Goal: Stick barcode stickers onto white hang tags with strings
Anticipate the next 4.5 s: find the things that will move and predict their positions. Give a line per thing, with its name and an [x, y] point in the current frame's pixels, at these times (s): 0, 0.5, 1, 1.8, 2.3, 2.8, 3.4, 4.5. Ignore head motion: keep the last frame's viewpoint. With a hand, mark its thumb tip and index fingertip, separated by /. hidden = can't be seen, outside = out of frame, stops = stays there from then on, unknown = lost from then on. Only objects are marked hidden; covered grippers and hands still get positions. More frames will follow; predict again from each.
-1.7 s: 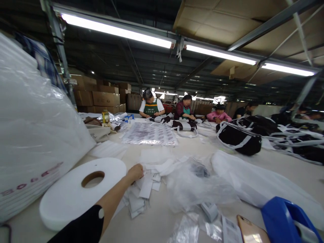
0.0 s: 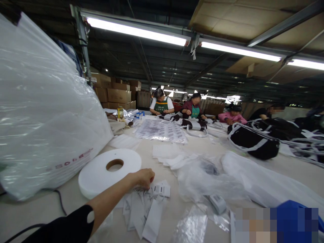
white hang tag with string: [150, 190] [152, 177] [148, 199] hidden hidden hidden hidden hidden
left hand: [154, 183]/[155, 179] [157, 160]/[158, 160] [169, 154]/[168, 160] outside unknown

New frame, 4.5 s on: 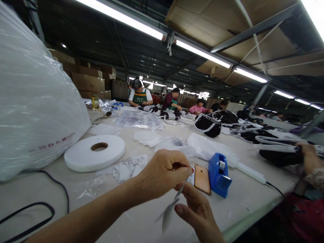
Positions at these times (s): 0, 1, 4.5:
white hang tag with string: [170, 215] [165, 220] hidden
left hand: [187, 170]/[189, 176] [171, 226]/[170, 228] [165, 203]/[166, 209]
right hand: [177, 204]/[172, 187] [171, 192]/[174, 208] [171, 213]/[169, 219]

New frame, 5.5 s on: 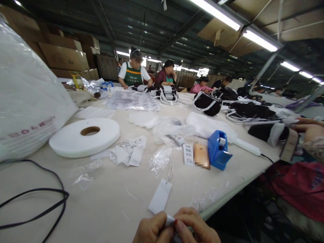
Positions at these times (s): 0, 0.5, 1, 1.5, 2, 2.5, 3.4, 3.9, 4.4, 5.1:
strip of barcode stickers: hidden hidden [109, 205] [98, 210] stops
single barcode sticker: hidden hidden [170, 230] [164, 225] [160, 221] [169, 205] [161, 193] [161, 196] stops

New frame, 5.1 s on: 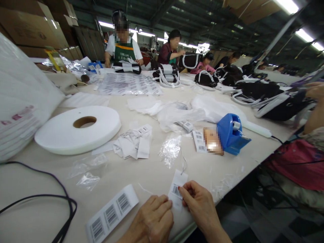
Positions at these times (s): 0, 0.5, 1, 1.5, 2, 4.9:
white hang tag with string: [177, 190] [178, 191] [179, 192] [179, 190] [186, 158] [186, 158]
single barcode sticker: [177, 190] [178, 191] [177, 192] [178, 191] [186, 158] [186, 158]
right hand: [179, 185]/[182, 196] [181, 186]/[185, 192] [183, 206]/[177, 193] [180, 149]/[181, 149] [191, 128]/[192, 128] unknown

